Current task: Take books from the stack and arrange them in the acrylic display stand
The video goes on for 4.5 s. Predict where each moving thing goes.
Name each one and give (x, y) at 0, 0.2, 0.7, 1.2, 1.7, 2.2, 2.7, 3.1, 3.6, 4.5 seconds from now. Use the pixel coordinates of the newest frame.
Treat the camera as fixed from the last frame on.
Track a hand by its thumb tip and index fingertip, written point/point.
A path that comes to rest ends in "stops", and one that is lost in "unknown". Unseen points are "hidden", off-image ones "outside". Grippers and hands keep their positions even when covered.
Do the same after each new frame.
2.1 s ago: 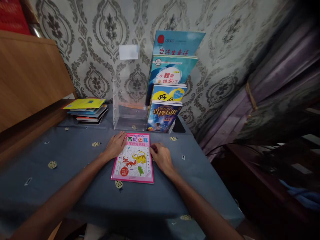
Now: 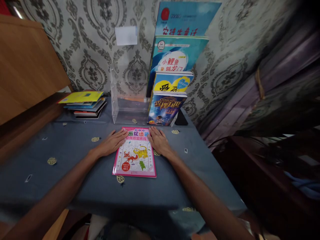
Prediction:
left hand: (124, 141)/(129, 134) (123, 144)/(130, 138) (132, 148)/(139, 139) (147, 152)/(155, 147) (137, 160)/(146, 150) (130, 159)/(132, 146) (130, 159)/(130, 144) (130, 159)/(130, 144) (129, 159)/(133, 148) (126, 179)/(131, 162)
right hand: (149, 135)/(148, 129) (149, 135)/(148, 129) (148, 135)/(148, 129) (151, 133)/(147, 128) (147, 135)/(148, 129) (125, 148)/(124, 139) (136, 137)/(139, 129) (138, 151)/(140, 138) (139, 172)/(130, 164) (132, 186)/(132, 165)

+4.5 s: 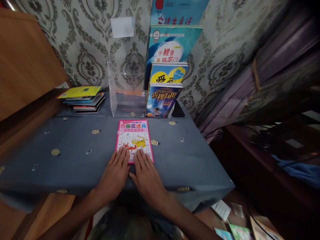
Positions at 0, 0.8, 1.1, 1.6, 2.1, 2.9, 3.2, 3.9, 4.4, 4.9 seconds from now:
left hand: (126, 166)/(131, 150) (130, 172)/(130, 152) (129, 164)/(131, 151) (128, 136)/(131, 130) (125, 138)/(129, 131) (127, 130)/(130, 127) (128, 125)/(129, 119) (128, 125)/(129, 119) (137, 133)/(139, 125) (132, 135)/(129, 125)
right hand: (132, 171)/(131, 153) (143, 174)/(139, 157) (139, 165)/(135, 153) (133, 136)/(129, 129) (130, 136)/(127, 129) (130, 131)/(128, 124) (130, 125)/(128, 119) (138, 124)/(140, 118) (140, 124)/(140, 118) (134, 131)/(130, 124)

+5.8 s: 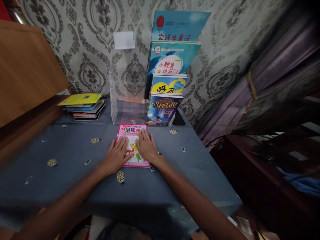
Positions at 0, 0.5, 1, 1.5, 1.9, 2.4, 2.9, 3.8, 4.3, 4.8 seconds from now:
left hand: (133, 153)/(129, 140) (131, 152)/(127, 140) (134, 163)/(129, 146) (134, 164)/(128, 146) (128, 177)/(137, 162) (129, 181)/(134, 160) (131, 181)/(138, 161) (145, 140)/(147, 131) (125, 137)/(122, 128) (124, 129)/(122, 125)
right hand: (137, 140)/(139, 132) (133, 146)/(141, 136) (135, 148)/(134, 140) (133, 157)/(139, 143) (136, 160)/(135, 146) (133, 184)/(132, 162) (144, 181)/(139, 161) (143, 182)/(140, 161) (145, 181)/(140, 162) (147, 182)/(140, 162)

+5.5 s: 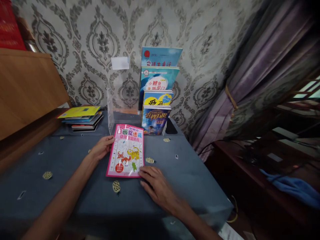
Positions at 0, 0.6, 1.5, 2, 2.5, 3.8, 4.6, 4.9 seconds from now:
pink children's picture book: (127, 151) (133, 147) (129, 165) (129, 166) (130, 166) (129, 167) (129, 165) (131, 167)
left hand: (119, 140)/(119, 140) (107, 137)/(114, 137) (115, 165)/(120, 163) (118, 148)/(122, 140) (117, 148)/(119, 135) (128, 149)/(128, 140) (124, 184)/(130, 160) (140, 182)/(145, 160)
right hand: (142, 182)/(136, 175) (147, 148)/(137, 155) (142, 146)/(136, 143) (129, 151)/(124, 145) (124, 151)/(122, 144) (137, 148)/(134, 142) stops

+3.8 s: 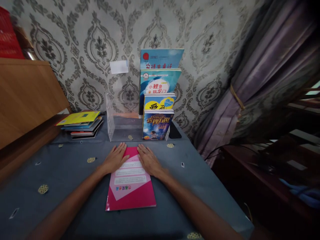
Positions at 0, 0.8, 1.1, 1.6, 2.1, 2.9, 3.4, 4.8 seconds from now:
pink children's picture book: (130, 176) (130, 175) (132, 177) (133, 177) (131, 180) (131, 201) (131, 187) (115, 170)
left hand: (129, 156)/(129, 146) (125, 198)/(132, 170) (143, 196)/(148, 169) (145, 232)/(160, 201) outside/(157, 211) (110, 235)/(127, 219) (107, 199)/(114, 179) (135, 168)/(131, 163)
right hand: (138, 155)/(136, 148) (139, 155)/(135, 148) (140, 155)/(135, 148) (140, 155)/(135, 149) (139, 173)/(135, 162) (151, 234)/(136, 221) (156, 189)/(144, 181) (145, 150)/(141, 148)

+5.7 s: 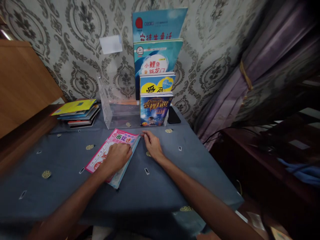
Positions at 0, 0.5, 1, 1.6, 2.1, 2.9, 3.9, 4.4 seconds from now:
left hand: (130, 147)/(127, 153) (130, 148)/(127, 153) (130, 155)/(129, 154) (113, 187)/(121, 169) (119, 182)/(124, 172) (118, 180)/(123, 173) (133, 145)/(136, 138) (108, 150)/(107, 139)
right hand: (144, 135)/(140, 132) (141, 136)/(137, 133) (136, 142)/(135, 143) (134, 143)/(132, 138) (132, 143)/(129, 138) (128, 174)/(124, 177) (129, 181)/(122, 178) (129, 162)/(126, 154)

